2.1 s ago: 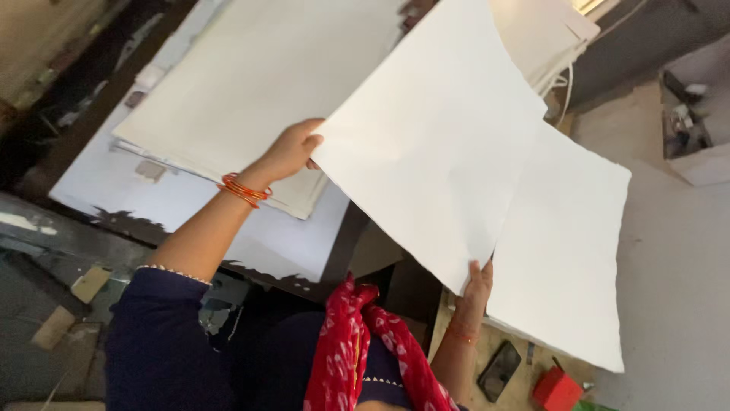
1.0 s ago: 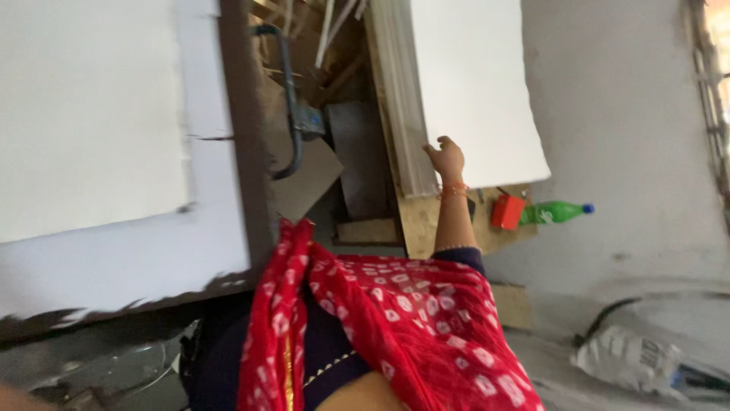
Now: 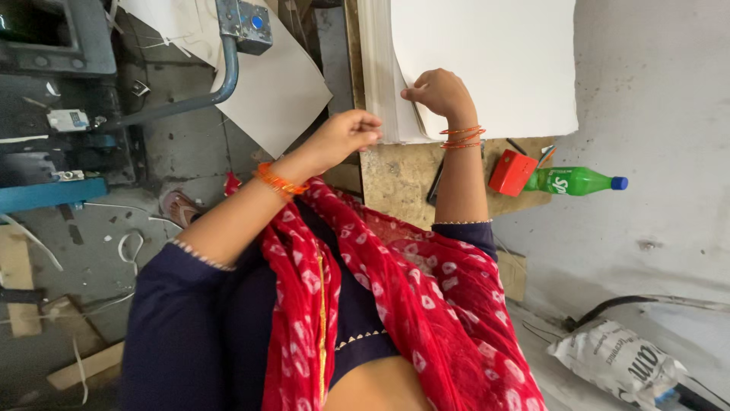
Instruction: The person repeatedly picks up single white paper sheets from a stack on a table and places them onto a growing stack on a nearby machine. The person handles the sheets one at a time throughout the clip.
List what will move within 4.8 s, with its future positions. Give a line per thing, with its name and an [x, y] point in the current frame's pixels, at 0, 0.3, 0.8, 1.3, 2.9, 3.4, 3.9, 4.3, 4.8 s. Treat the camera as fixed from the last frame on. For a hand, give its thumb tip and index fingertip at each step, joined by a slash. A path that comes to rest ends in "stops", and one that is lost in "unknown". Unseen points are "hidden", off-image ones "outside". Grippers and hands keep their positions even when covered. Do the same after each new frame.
white paper sheet: [485, 46] [483, 35] outside outside hidden hidden hidden outside outside
white paper sheet: hidden hidden hidden outside [488, 25] [503, 86] [479, 5] outside hidden
left hand: [374, 137]/[379, 126] [413, 116]/[418, 112] [304, 102]/[313, 96] outside outside [397, 264]/[411, 242] [396, 105]/[408, 96] [241, 88]/[250, 76] outside
right hand: [404, 95]/[419, 89] [390, 94]/[408, 87] [481, 139]/[504, 128] [400, 90]/[406, 67] [414, 75]/[427, 68] [408, 78]/[411, 79] [375, 84]/[393, 74] [447, 150]/[446, 143] outside

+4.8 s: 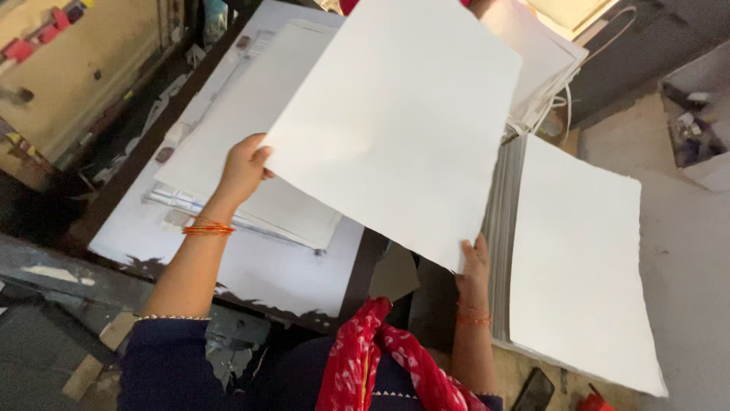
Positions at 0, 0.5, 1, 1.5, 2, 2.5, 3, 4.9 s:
white paper sheet: [405, 120] [276, 120] [286, 152] [286, 152] [286, 152] [286, 152] [286, 152] hidden
white paper sheet: [579, 263] [579, 263] [579, 263] [572, 303] [564, 312] [557, 274] [466, 231] hidden
white paper sheet: hidden hidden hidden hidden hidden hidden [590, 261] [576, 303]
left hand: [270, 149]/[277, 142] [187, 199]/[175, 203] unknown
right hand: [463, 241]/[466, 225] [373, 236]/[374, 225] [505, 295]/[528, 296] [501, 320]/[512, 317] [489, 321]/[504, 319] [548, 347]/[558, 344] [506, 351]/[513, 336] [509, 320]/[517, 322]

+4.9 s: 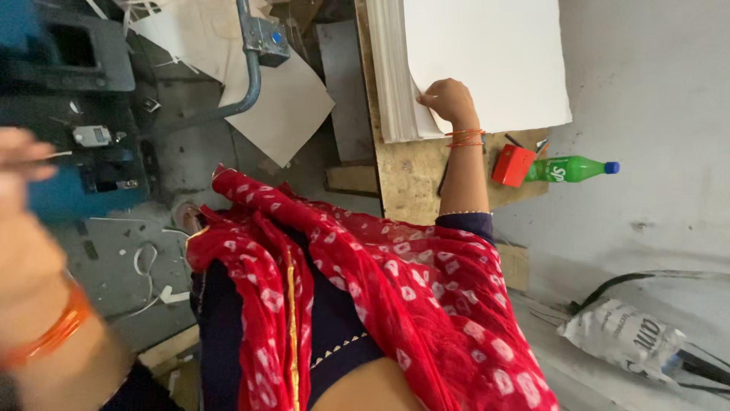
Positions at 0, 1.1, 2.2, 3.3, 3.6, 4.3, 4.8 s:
white paper sheet: [485, 46] [480, 22] outside hidden hidden hidden hidden
white paper sheet: hidden hidden outside [484, 19] [477, 39] [470, 46] outside
right hand: [417, 99]/[426, 98] [419, 89]/[426, 84] outside [409, 95]/[430, 88] [410, 97]/[423, 90] [409, 98]/[417, 94] [479, 114]/[489, 108]

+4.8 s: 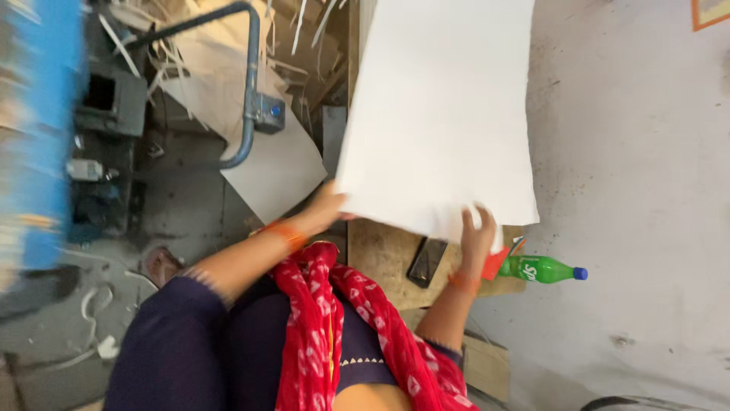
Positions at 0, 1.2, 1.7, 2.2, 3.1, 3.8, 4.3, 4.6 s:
white paper sheet: [439, 108] outside outside stops
white paper sheet: hidden [428, 94] [457, 91] [457, 140] [459, 130] [349, 96] outside outside
left hand: [352, 194]/[361, 192] outside unknown
right hand: [460, 209]/[471, 205] [227, 116]/[230, 105] [403, 167]/[427, 162] [404, 185]/[417, 179] [391, 176]/[402, 178] [417, 209]/[423, 195] [269, 67]/[265, 54] [219, 102]/[220, 90]

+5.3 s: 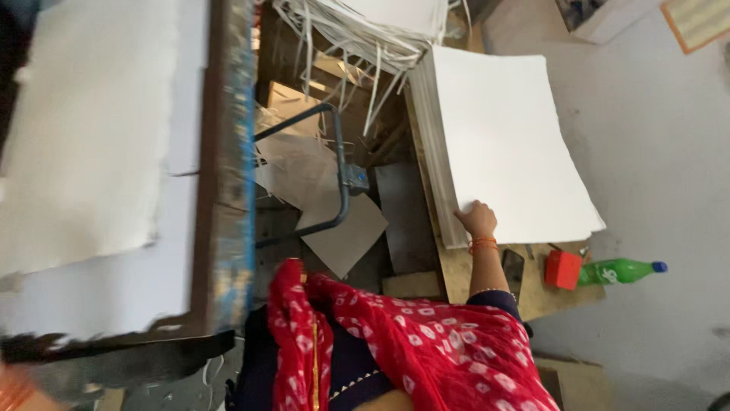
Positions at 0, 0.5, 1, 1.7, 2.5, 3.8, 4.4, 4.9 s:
white paper sheet: [508, 143] [499, 167] [499, 184] [462, 160] [222, 61] hidden hidden hidden
white paper sheet: hidden hidden hidden hidden [486, 152] [504, 173] [505, 185] [506, 179]
right hand: [449, 207]/[470, 205] [445, 212]/[454, 209] [452, 210]/[454, 216] [535, 255]/[542, 250] [330, 156]/[323, 149] [450, 212]/[465, 202] [442, 220]/[459, 212] [445, 216]/[453, 208]

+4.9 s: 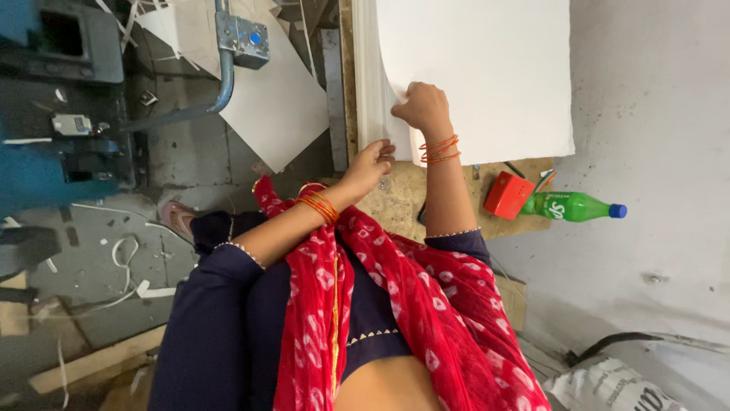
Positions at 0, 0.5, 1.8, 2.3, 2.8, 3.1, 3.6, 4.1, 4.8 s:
white paper sheet: [477, 63] [478, 72] [480, 72] [480, 53] outside [446, 18] outside outside outside
left hand: [392, 160]/[395, 138] [402, 165]/[405, 148] [396, 156]/[397, 139] [426, 123]/[420, 112] [416, 122]/[411, 95] [299, 131]/[305, 118] outside outside outside
right hand: [394, 110]/[408, 99] [399, 115]/[416, 107] [411, 115]/[422, 103] [414, 99]/[425, 93] [428, 113]/[432, 101] [479, 177]/[484, 177] [398, 94]/[407, 69] [198, 40]/[201, 17] [407, 42]/[431, 39]

